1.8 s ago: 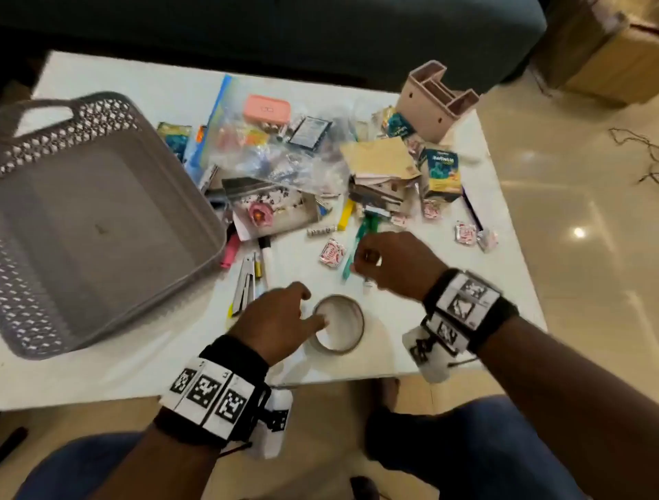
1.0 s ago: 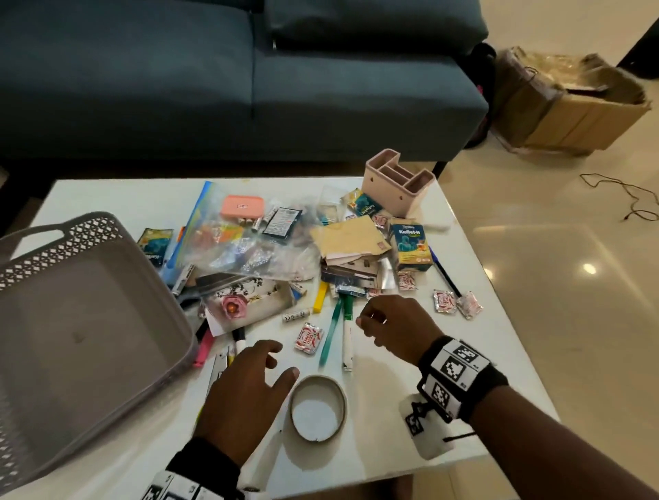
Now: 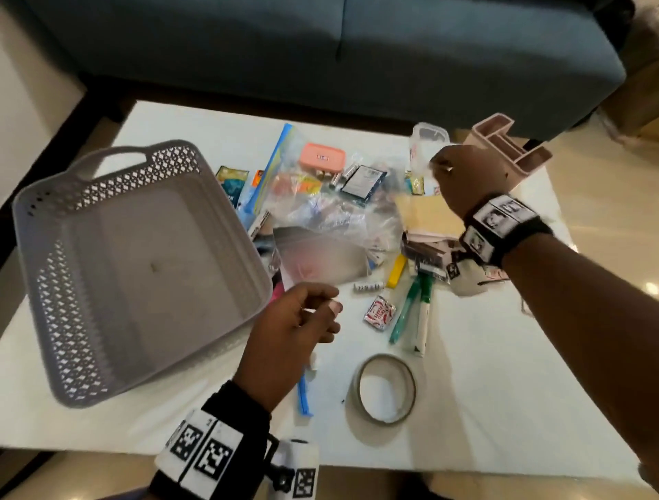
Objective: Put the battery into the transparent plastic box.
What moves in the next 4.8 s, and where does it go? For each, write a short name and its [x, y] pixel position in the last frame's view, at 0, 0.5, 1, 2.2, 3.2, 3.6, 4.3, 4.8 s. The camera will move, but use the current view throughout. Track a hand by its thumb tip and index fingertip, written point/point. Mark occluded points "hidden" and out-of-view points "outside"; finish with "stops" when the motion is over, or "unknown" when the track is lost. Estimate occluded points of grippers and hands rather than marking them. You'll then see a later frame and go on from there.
transparent plastic box: [428, 147] [257, 288] [234, 297] [289, 293] [335, 384] [307, 324] [272, 355] [260, 397]
white battery with black symbols: [368, 287] [367, 284] [366, 281] [279, 275] [328, 360] [300, 306] [267, 336] [256, 377]
white battery: hidden hidden hidden hidden [329, 372] [303, 317] [268, 347] [257, 389]
left hand: [334, 304]/[337, 293] [203, 254]/[271, 249] [194, 270]/[261, 260] [311, 368]/[300, 257] [364, 446]/[327, 344] [341, 372]/[298, 296] [306, 397]/[263, 321] [290, 440]/[248, 359]
right hand: [441, 167]/[434, 169] [332, 297]/[315, 276] [374, 284]/[370, 276] [382, 261]/[385, 257] [425, 281]/[418, 286] [419, 261]/[421, 259] [413, 269]/[440, 267] [362, 322]/[368, 327]

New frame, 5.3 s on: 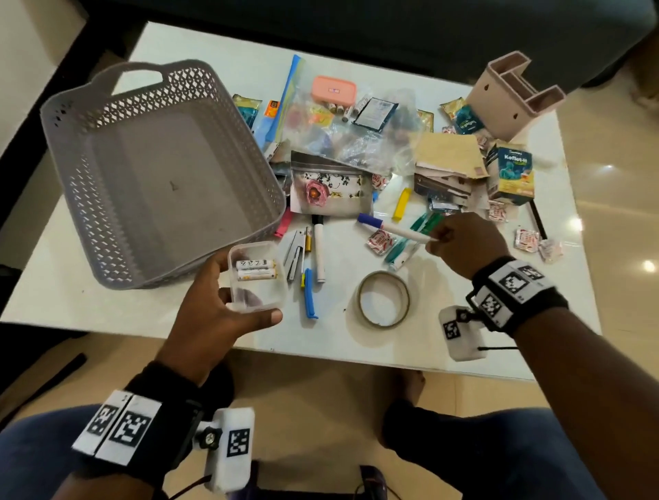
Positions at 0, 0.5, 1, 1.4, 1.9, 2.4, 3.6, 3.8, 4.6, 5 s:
transparent plastic box: [256, 276] [277, 272] [274, 272] [277, 282] [270, 274] [287, 275] [333, 261] [322, 243] [324, 166] [318, 165]
white battery with black symbols: [254, 264] [275, 259] [272, 261] [275, 271] [268, 263] [284, 260] [329, 240] [316, 224] [317, 151] [313, 148]
white battery: [255, 273] [276, 268] [272, 270] [275, 279] [268, 272] [285, 269] [329, 250] [317, 234] [319, 161] [312, 159]
yellow battery: [308, 242] [308, 242] hidden hidden hidden hidden [332, 266] [319, 252] [322, 177] [323, 180]
white Heybright battery: hidden hidden hidden hidden hidden hidden hidden hidden [368, 96] [324, 171]
left hand: [280, 318]/[252, 256] [302, 312]/[273, 249] [295, 316]/[271, 253] [298, 321]/[275, 259] [300, 325]/[268, 253] [311, 320]/[282, 252] [340, 279]/[334, 234] [324, 255]/[333, 246] [347, 212]/[319, 140] [355, 203]/[322, 138]
right hand: [427, 243]/[432, 240] [367, 221]/[367, 213] [297, 243]/[287, 222] [303, 247]/[294, 226] [293, 231]/[290, 219] [306, 229]/[314, 231] [371, 97]/[363, 94] [366, 97]/[357, 95] [373, 99]/[366, 95] [328, 167]/[324, 165]

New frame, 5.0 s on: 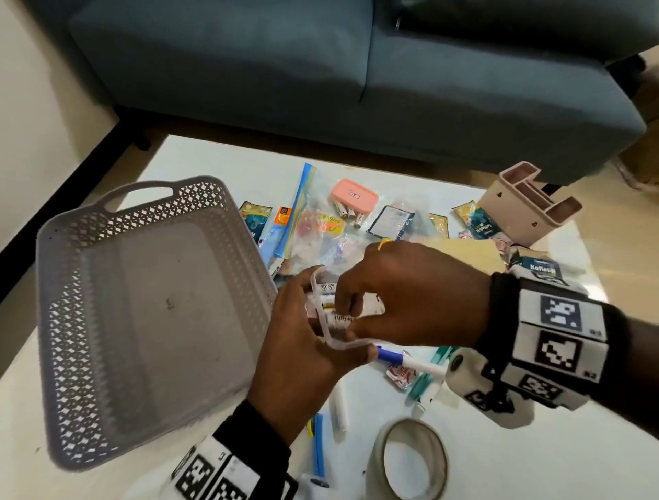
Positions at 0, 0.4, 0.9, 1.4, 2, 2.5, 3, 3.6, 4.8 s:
transparent plastic box: [335, 307] [343, 316] [345, 319] [331, 309] [322, 311] [328, 309] [331, 310] [325, 304] [446, 468]
pink box lid: [354, 196] [354, 196] [354, 196] [354, 196] [354, 196] [348, 188] [372, 206] hidden [460, 264]
white battery with black symbols: [328, 288] [334, 295] [337, 298] [323, 290] [315, 291] [319, 289] [323, 289] [316, 284] [440, 426]
white battery: [327, 300] [337, 307] [339, 310] [326, 300] [317, 302] [322, 301] [325, 301] [318, 295] [441, 448]
yellow battery: [338, 314] [339, 319] [339, 322] [328, 312] [321, 312] [324, 310] [326, 311] [320, 305] [443, 469]
white Heybright battery: [343, 321] [345, 338] [344, 340] [332, 328] [327, 334] [328, 334] [330, 335] [325, 329] hidden
white Heybright battery: hidden hidden hidden [361, 207] [325, 323] [326, 321] [329, 322] [323, 316] [443, 489]
white battery: hidden hidden hidden hidden [339, 207] [339, 207] [339, 207] [336, 204] outside
white battery: hidden hidden hidden hidden [349, 210] [349, 210] [349, 210] [342, 201] [529, 429]
left hand: [380, 359]/[338, 273] [373, 380]/[341, 288] [376, 380]/[351, 296] [361, 368]/[330, 281] [355, 361]/[325, 282] [358, 370]/[331, 286] [361, 375]/[336, 289] [355, 368]/[328, 280] outside/[431, 389]
right hand: [348, 319]/[342, 311] [373, 217]/[360, 215] [369, 220]/[355, 216] [357, 212]/[356, 199] [325, 277]/[323, 277] [358, 210]/[364, 195] [374, 221]/[393, 213] [336, 211]/[339, 200] [494, 459]/[487, 438]

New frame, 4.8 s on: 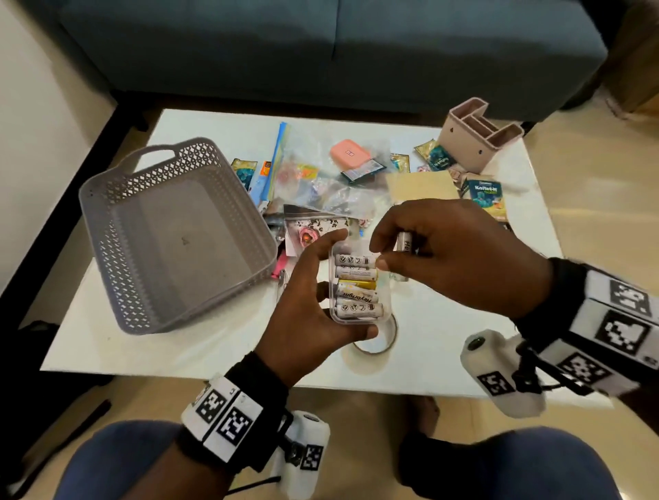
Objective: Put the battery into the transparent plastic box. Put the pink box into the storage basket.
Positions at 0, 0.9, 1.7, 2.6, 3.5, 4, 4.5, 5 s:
transparent plastic box: [359, 283] [350, 295] [443, 205] [447, 217] [438, 217] [407, 250] [365, 286] [273, 302]
pink box lid: [350, 155] [350, 155] [361, 151] [433, 206] [427, 207] [407, 243] [364, 279] [271, 296]
white battery with black symbols: [355, 261] [348, 275] hidden hidden hidden hidden hidden hidden
white battery: [356, 273] [349, 285] hidden hidden hidden hidden hidden hidden
white battery: [359, 309] [349, 325] hidden hidden hidden hidden hidden hidden
white battery: [403, 250] [351, 310] hidden hidden hidden hidden hidden hidden
left hand: [378, 339]/[349, 240] [377, 350]/[339, 259] [342, 145]/[364, 126] [439, 220]/[406, 220] [417, 222]/[414, 191] [371, 238]/[384, 261] [331, 276]/[353, 288] [289, 301]/[286, 273]
right hand: [378, 265]/[373, 254] [365, 323]/[361, 236] [414, 263]/[439, 211] [395, 249]/[431, 207] [388, 255]/[416, 205] [420, 227]/[398, 242] [392, 250]/[369, 264] [319, 275]/[309, 274]

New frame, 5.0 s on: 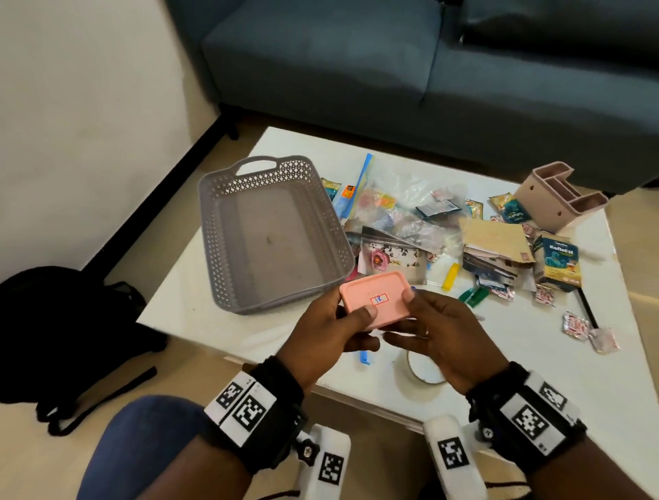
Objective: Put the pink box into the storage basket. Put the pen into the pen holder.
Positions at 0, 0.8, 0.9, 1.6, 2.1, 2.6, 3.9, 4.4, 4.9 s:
transparent plastic box: [378, 306] [325, 265] [325, 260] [274, 267] [238, 329] [253, 340] [258, 337] stops
pink box lid: [378, 300] [328, 258] [328, 254] [272, 259] [237, 323] [251, 335] [258, 332] stops
gray storage basket: [272, 235] [273, 235] [270, 236] [229, 287] [226, 282] [230, 283] [215, 282] stops
teal and yellow sachet: [331, 188] [331, 188] [331, 188] [331, 188] [331, 188] [331, 188] [307, 167] [439, 228] [438, 231]
left hand: [375, 311]/[373, 286] [204, 280]/[236, 276] [203, 291]/[231, 294] [246, 365]/[261, 356] [197, 359]/[207, 332] [207, 347]/[212, 343] [243, 248]/[251, 235] [359, 261]/[359, 244] [411, 291]/[401, 274]
right hand: [406, 294]/[392, 291] [321, 282]/[334, 255] [318, 277]/[334, 252] [278, 287]/[278, 246] [245, 338]/[260, 317] [252, 349]/[250, 311] [304, 173]/[310, 163] [443, 224]/[449, 214] [519, 286]/[514, 292]

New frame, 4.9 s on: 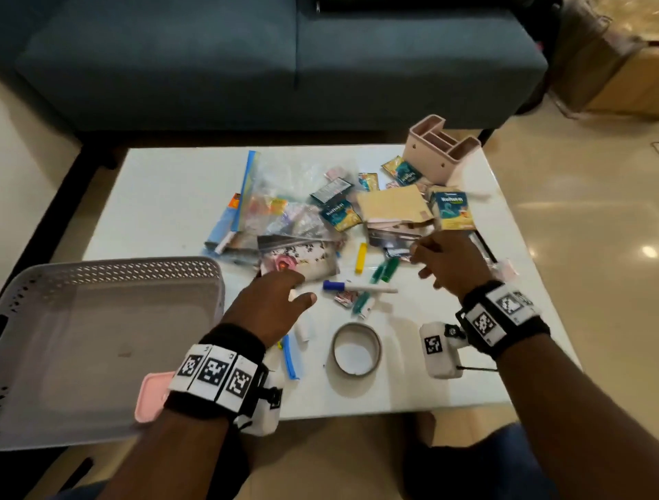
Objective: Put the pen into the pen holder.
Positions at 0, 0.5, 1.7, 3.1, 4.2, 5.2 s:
pink pen holder: [439, 150] [439, 150] [438, 146] [138, 333] [143, 351] [143, 351]
white marker with blue cap: [359, 288] [359, 288] [359, 288] [359, 288] [187, 304] [107, 295]
left hand: [314, 294]/[304, 277] [331, 349]/[324, 328] [346, 239]/[342, 233] [96, 341]/[89, 344] [123, 301]/[122, 299] [127, 296]/[125, 283]
right hand: [416, 251]/[413, 258] [415, 340]/[412, 348] [462, 157]/[464, 152] [179, 345]/[173, 341] [252, 334]/[252, 318] [367, 294]/[375, 293]

